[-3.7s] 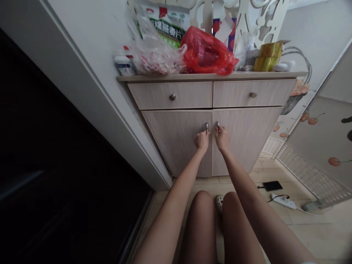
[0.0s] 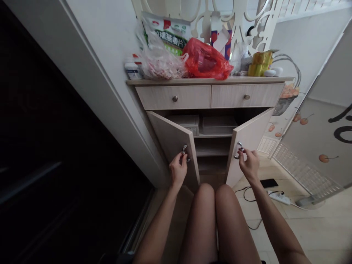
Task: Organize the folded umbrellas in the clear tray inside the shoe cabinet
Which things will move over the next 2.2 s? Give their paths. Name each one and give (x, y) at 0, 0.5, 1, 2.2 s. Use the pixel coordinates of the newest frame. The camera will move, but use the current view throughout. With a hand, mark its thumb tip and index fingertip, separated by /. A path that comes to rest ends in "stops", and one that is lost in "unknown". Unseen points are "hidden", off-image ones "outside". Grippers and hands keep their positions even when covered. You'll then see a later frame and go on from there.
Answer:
left-hinged light wood cabinet door: (175, 147) (148, 164) (132, 162) (133, 160)
right-hinged light wood cabinet door: (247, 143) (271, 159) (289, 159) (293, 153)
clear plastic tray: (219, 125) (219, 125) (219, 125) (220, 141)
left hand: (185, 155)/(185, 153) (127, 181)/(126, 179) (128, 186)/(108, 185) (202, 149)/(205, 149)
right hand: (240, 152)/(239, 151) (291, 171)/(290, 171) (335, 179)/(316, 170) (240, 150)/(238, 151)

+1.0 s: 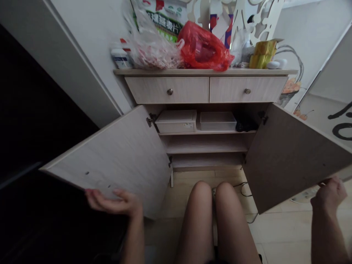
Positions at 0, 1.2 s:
right-hinged light wood cabinet door: (289, 158) (295, 152)
clear plastic tray: (218, 121) (220, 139)
left hand: (119, 188)/(95, 187) (200, 147)/(203, 146)
right hand: (337, 179)/(317, 170) (239, 148)/(238, 149)

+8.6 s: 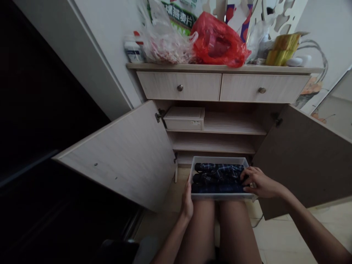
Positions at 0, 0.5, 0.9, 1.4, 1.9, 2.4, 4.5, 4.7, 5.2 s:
clear plastic tray: hidden (222, 179) (227, 179) (227, 178) (227, 177) (249, 160) hidden hidden hidden
white plastic storage box: (185, 118) (185, 118) (185, 118) (186, 117) (195, 121) (187, 133) (213, 123) (213, 123) (212, 119)
right hand: (243, 189)/(245, 191) (243, 174)/(240, 174) (250, 174)/(240, 176) (251, 174)/(242, 175) (252, 174)/(245, 174) (273, 167)/(270, 164) (241, 113)/(228, 116) (241, 122)/(234, 122) (229, 124)/(229, 126)

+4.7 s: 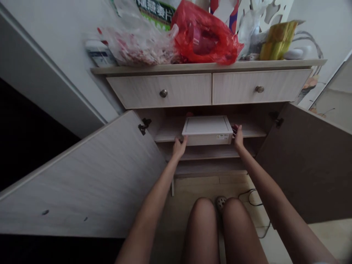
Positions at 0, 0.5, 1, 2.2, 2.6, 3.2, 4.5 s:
left-hinged light wood cabinet door: (96, 182) (96, 182) (96, 182) hidden (127, 177) (175, 152) (175, 141)
right-hinged light wood cabinet door: (308, 163) (308, 163) (308, 163) hidden hidden (253, 145) (245, 140)
white plastic storage box: (207, 131) (206, 125) (206, 118) (209, 121) stops
left hand: (188, 135)/(184, 135) (191, 132)/(190, 132) (192, 125)/(191, 125) unknown
right hand: (239, 126)/(231, 126) (226, 129)/(226, 130) (223, 122)/(223, 124) unknown

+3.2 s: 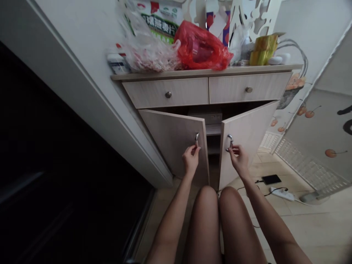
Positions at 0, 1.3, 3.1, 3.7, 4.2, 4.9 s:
left-hinged light wood cabinet door: (177, 145) (177, 138) (178, 140) (170, 146) (136, 168) (114, 169)
right-hinged light wood cabinet door: (246, 139) (240, 136) (241, 136) (249, 139) (279, 155) (291, 154)
left hand: (198, 147)/(197, 147) (207, 129)/(206, 130) (204, 131)/(203, 126) (179, 161)/(176, 156) (113, 192)/(107, 185) (197, 128)/(196, 122)
right hand: (230, 148)/(231, 149) (214, 127)/(214, 128) (217, 130)/(217, 129) (244, 154)/(244, 152) (303, 176)/(304, 174) (250, 164)/(254, 153)

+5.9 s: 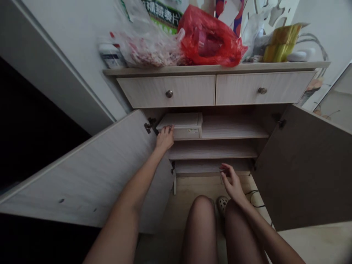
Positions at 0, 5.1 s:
left hand: (173, 136)/(174, 126) (186, 129)/(182, 123)

